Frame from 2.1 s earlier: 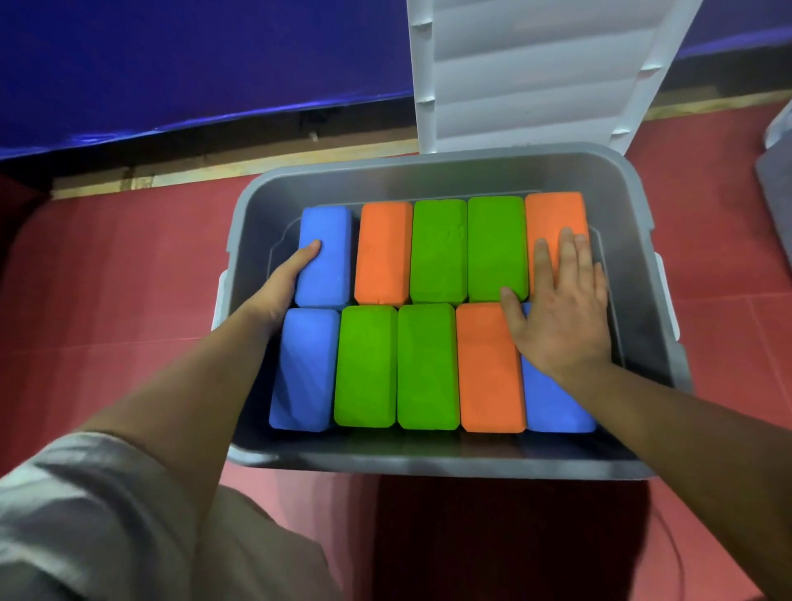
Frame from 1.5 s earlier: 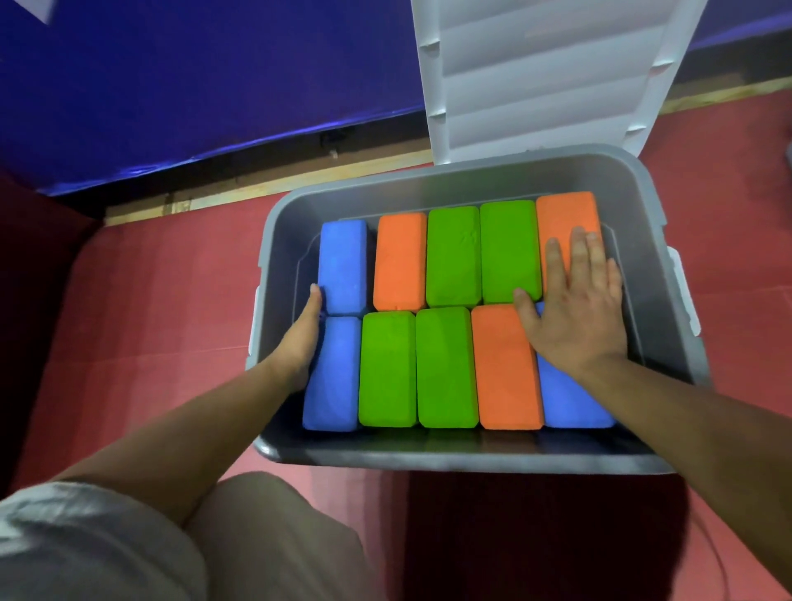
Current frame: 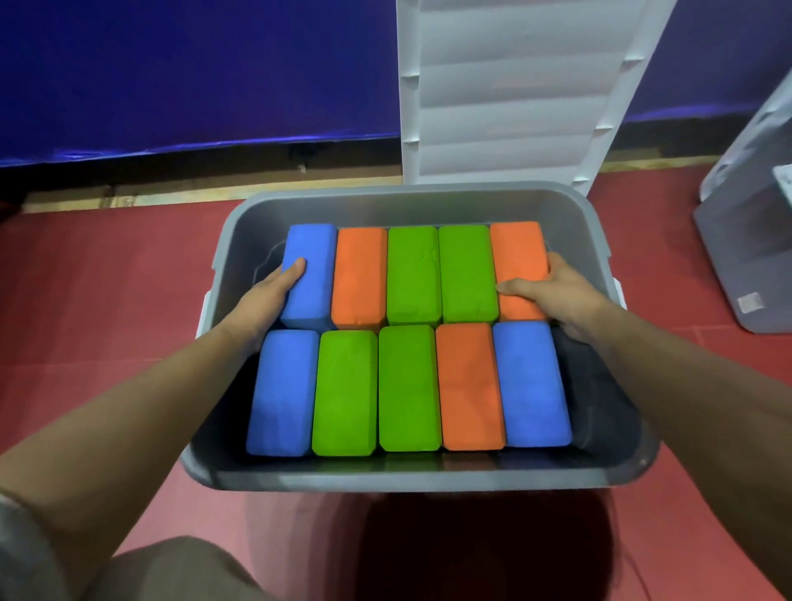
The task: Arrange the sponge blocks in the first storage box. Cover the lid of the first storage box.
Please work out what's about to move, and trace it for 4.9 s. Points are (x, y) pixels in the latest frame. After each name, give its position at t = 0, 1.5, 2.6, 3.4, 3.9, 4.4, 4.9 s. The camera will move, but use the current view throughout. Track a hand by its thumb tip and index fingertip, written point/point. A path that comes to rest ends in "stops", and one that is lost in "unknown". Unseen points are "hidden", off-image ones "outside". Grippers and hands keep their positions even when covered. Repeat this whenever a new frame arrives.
orange sponge block: (521, 270) (524, 253) stops
white plastic box lid: (517, 81) (517, 81) (517, 81) (521, 68) (525, 82) (489, 24) (306, 216)
left hand: (308, 263)/(316, 264) (371, 318)/(362, 264) unknown
right hand: (494, 288)/(524, 259) (455, 310)/(476, 261) unknown

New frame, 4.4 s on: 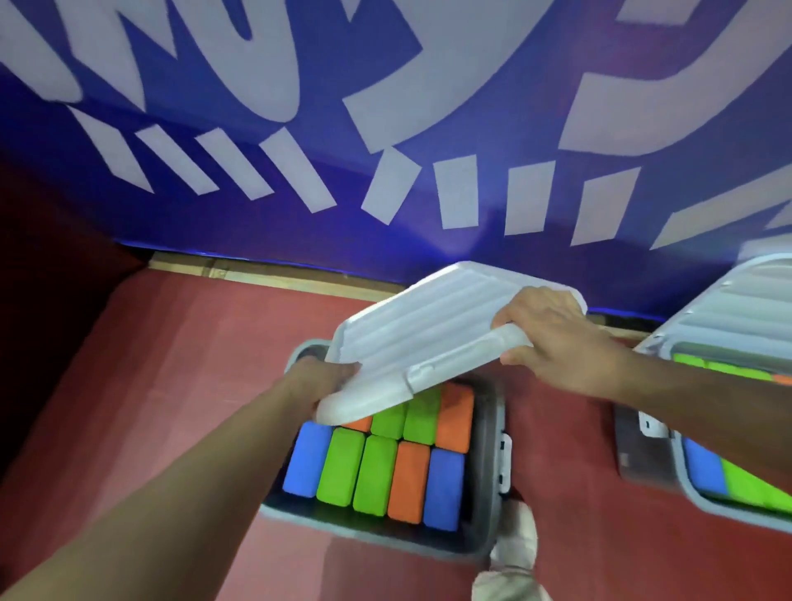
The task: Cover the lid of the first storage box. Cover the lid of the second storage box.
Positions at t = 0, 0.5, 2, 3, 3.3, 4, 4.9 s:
white plastic box lid: (439, 332) (338, 395) (374, 430) (387, 430) (389, 435) (395, 432) (424, 447)
left hand: (359, 366)/(341, 380) (294, 492)/(271, 492) (429, 565)/(422, 500) (448, 502)/(432, 460) (348, 458)/(328, 448) (287, 446)/(270, 435) (335, 274)/(328, 266)
right hand: (495, 355)/(490, 328) (373, 457)/(384, 451) (487, 484)/(502, 474) (497, 452)/(512, 438) (397, 448)/(425, 395) (380, 452)/(407, 399) (581, 291)/(612, 274)

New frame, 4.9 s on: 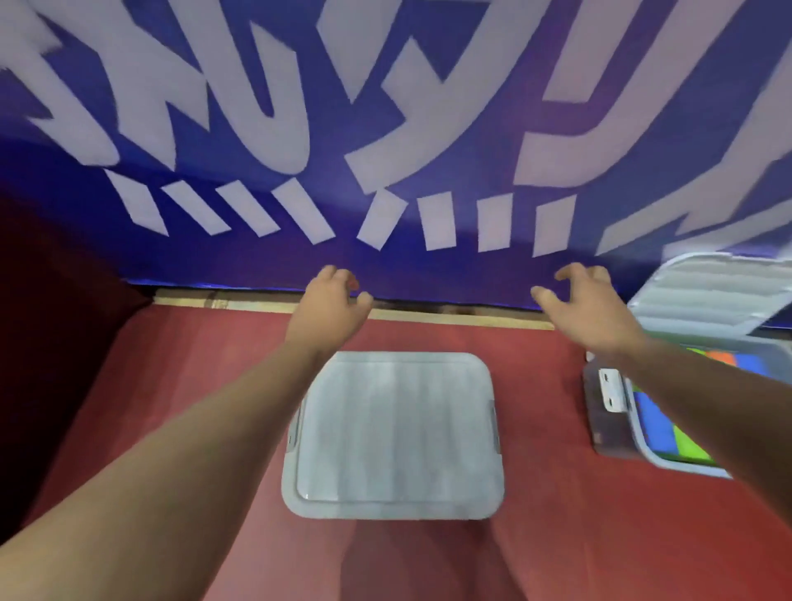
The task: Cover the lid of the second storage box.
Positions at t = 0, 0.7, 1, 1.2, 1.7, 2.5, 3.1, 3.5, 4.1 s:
white plastic box lid: (712, 297) (712, 297) (712, 297) (712, 297) (709, 293) (709, 311) (787, 338) (751, 394) (669, 387)
left hand: (362, 290)/(354, 285) outside outside outside (743, 243)/(721, 234) (769, 279)/(733, 281) outside outside outside
right hand: (535, 288)/(556, 275) outside outside outside outside outside outside outside outside

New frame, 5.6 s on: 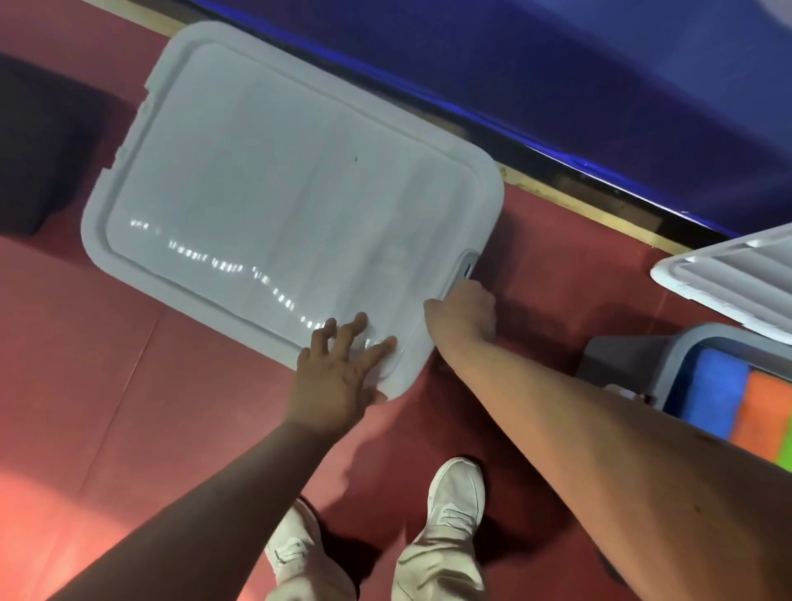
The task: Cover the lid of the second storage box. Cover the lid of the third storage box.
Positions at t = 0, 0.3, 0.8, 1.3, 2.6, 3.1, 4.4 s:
white plastic box lid: (295, 204) (297, 217) (305, 227) (315, 229) (337, 230) stops
white plastic box lid: (736, 278) (736, 278) (736, 278) (736, 278) (736, 278) (736, 278) (710, 275)
left hand: (377, 410)/(386, 345) (345, 333)/(340, 303) (148, 156)/(123, 130) (153, 154)/(123, 146) unknown
right hand: (440, 302)/(452, 298) (434, 262)/(479, 248) (293, 201)/(355, 127) (298, 217)/(350, 144) unknown

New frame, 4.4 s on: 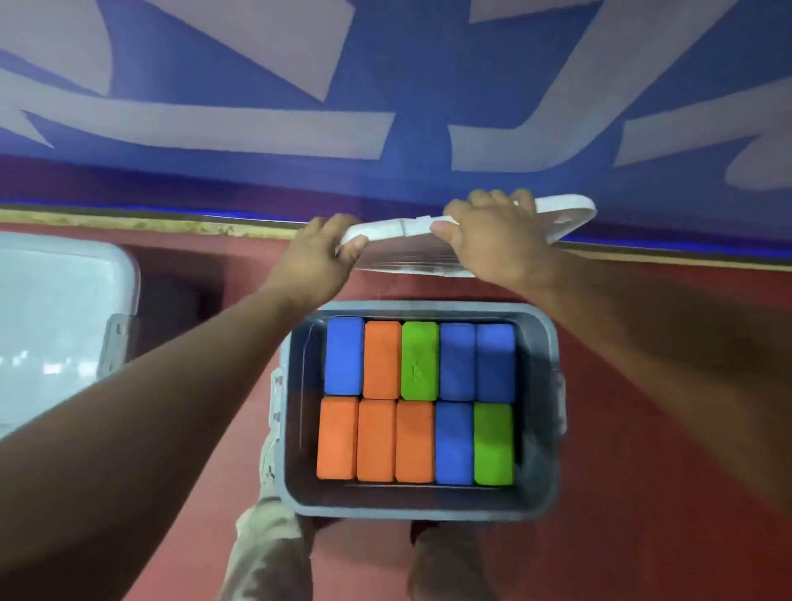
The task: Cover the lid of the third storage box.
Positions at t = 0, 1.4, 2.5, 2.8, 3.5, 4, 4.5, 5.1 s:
white plastic box lid: (452, 240) (395, 477) (419, 398) (416, 400) (415, 404) (422, 410) (416, 405) (405, 393)
left hand: (359, 240)/(355, 224) outside/(471, 591) (486, 484)/(480, 420) (484, 491)/(478, 427) (489, 493)/(485, 433) (444, 461)/(432, 420) (302, 421)/(277, 414) (281, 382)/(276, 377)
right hand: (435, 221)/(452, 217) (569, 468)/(534, 442) (541, 422)/(547, 427) (537, 419)/(550, 415) (545, 425)/(558, 425) (507, 417)/(535, 368) (378, 408)/(418, 351) (373, 388)/(414, 334)

